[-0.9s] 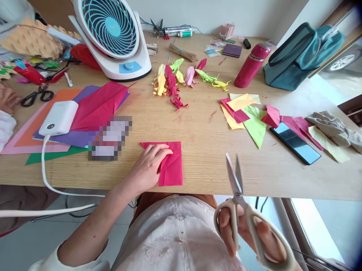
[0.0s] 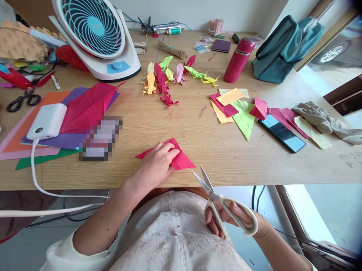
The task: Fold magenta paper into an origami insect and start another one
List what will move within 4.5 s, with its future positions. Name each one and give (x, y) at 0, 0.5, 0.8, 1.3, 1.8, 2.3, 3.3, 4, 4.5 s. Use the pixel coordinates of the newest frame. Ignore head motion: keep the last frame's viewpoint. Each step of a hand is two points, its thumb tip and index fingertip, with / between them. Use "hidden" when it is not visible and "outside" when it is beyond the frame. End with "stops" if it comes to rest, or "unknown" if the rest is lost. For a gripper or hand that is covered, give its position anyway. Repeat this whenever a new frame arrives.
white-handled scissors: (218, 202) (215, 194) (215, 197) (213, 197) (213, 196) (212, 197) (211, 200) stops
left hand: (172, 159)/(180, 156) (174, 162)/(181, 153) (172, 171)/(184, 156) (194, 166)/(182, 146) (194, 169)/(186, 146) (193, 172)/(184, 148) (195, 173)/(188, 151) (193, 172)/(187, 151) unknown
right hand: (230, 200)/(207, 224) (228, 191)/(205, 216) (225, 192)/(205, 217) (222, 194)/(201, 214) (223, 193)/(201, 215) (224, 195)/(204, 217) (220, 199)/(199, 216) (221, 199)/(202, 216) (219, 200)/(203, 216)

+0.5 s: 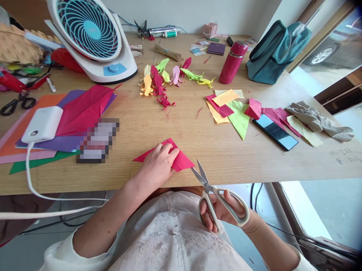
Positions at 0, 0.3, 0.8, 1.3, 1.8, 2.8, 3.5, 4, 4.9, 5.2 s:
white-handled scissors: (212, 193) (212, 195) (210, 195) (210, 195) (209, 196) (208, 199) (208, 198) (207, 198) (205, 197) (204, 199)
left hand: (172, 163)/(179, 154) (170, 171)/(182, 157) (191, 166)/(180, 146) (191, 169)/(183, 147) (191, 172)/(181, 148) (192, 172)/(185, 152) (191, 172)/(184, 152) unknown
right hand: (224, 189)/(202, 215) (222, 191)/(202, 215) (219, 192)/(199, 213) (219, 192)/(199, 214) (221, 193)/(201, 216) (217, 198)/(197, 215) (218, 198)/(200, 215) (216, 199)/(201, 215) (212, 196)/(197, 214) (211, 201)/(197, 218)

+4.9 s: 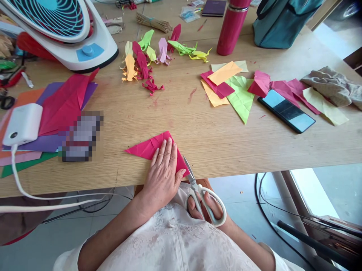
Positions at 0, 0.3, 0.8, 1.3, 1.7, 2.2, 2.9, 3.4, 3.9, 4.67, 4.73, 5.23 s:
folded magenta paper: (161, 153) (161, 154) (162, 156) (163, 158) (163, 158) (163, 161) (168, 168) (168, 167) (169, 172) (171, 175) stops
left hand: (184, 168)/(176, 145) (184, 170)/(178, 146) (185, 174)/(178, 150) (185, 176)/(179, 152) (185, 177)/(179, 152) (186, 180)/(180, 155) (180, 165)/(175, 146) (182, 171)/(174, 147) (184, 176)/(177, 151) unknown

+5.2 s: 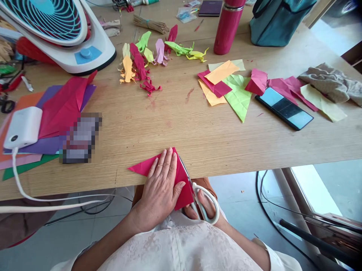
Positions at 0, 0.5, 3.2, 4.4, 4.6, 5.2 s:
folded magenta paper: (169, 175) (169, 178) (169, 174) (160, 146) (155, 148) (155, 148)
white-handled scissors: (195, 189) (194, 188) (193, 187) (224, 123) (224, 119) (223, 117)
left hand: (182, 181)/(178, 155) (183, 183)/(179, 157) (181, 177)/(176, 152) (169, 139)/(172, 124) (180, 151)/(181, 132) (183, 154)/(181, 133)
right hand: (201, 188)/(192, 214) (200, 187)/(192, 212) (199, 186)/(185, 201) (227, 132)/(233, 134) (226, 126)/(231, 126) (169, 121)/(170, 119)

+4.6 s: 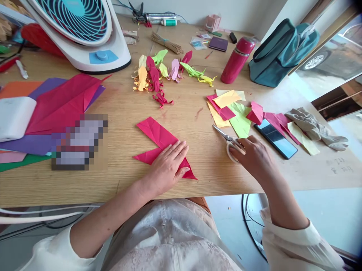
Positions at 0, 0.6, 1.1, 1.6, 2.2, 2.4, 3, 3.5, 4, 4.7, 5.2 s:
folded magenta paper: (170, 161) (170, 161) (170, 161) (173, 164) (177, 167) (174, 132) (173, 126) (173, 130) (171, 130) (172, 135) (166, 128)
magenta paper strip: (156, 132) (156, 132) (146, 130) (171, 124) (212, 109) stops
left hand: (188, 167)/(189, 147) (191, 170)/(189, 149) (186, 172)/(195, 164) (173, 157)/(179, 145) (168, 160)/(170, 148) (166, 133)/(164, 132) (173, 130)/(171, 129) (173, 134)/(172, 135) (172, 131)/(169, 133) (174, 136)/(172, 136) (165, 127)/(164, 129)
right hand: (230, 147)/(234, 147) (182, 136)/(181, 134) (150, 147)/(152, 130) (184, 119)/(175, 113) (195, 123)/(192, 122) (203, 119)/(195, 117) (187, 124)/(188, 130) (192, 120)/(196, 127) (197, 117)/(197, 117) (198, 118)/(199, 126) (200, 117)/(203, 126)

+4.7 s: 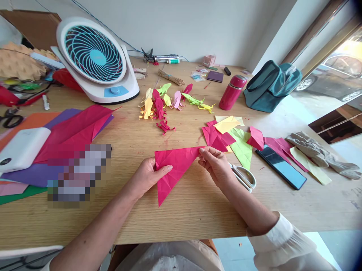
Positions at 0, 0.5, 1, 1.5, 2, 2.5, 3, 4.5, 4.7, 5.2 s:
folded magenta paper: (174, 167) (170, 160) (174, 173) (183, 152) (183, 148) (175, 158) (170, 156) (163, 166) (164, 166) (166, 174)
left hand: (177, 168)/(175, 165) (168, 158)/(167, 158) (173, 168)/(172, 171) (167, 160)/(162, 166) (158, 152)/(159, 154) (167, 160)/(166, 156) (163, 157)/(160, 159) (159, 154)/(156, 160) (160, 154)/(159, 160) (166, 160)/(161, 167)
right hand: (200, 149)/(201, 155) (202, 148)/(205, 156) (190, 170)/(194, 176) (200, 153)/(206, 162) (198, 155)/(200, 159) (193, 162)/(193, 162) (194, 159)/(197, 163) (193, 162)/(193, 168) (191, 165)/(193, 166) (190, 164)/(191, 166)

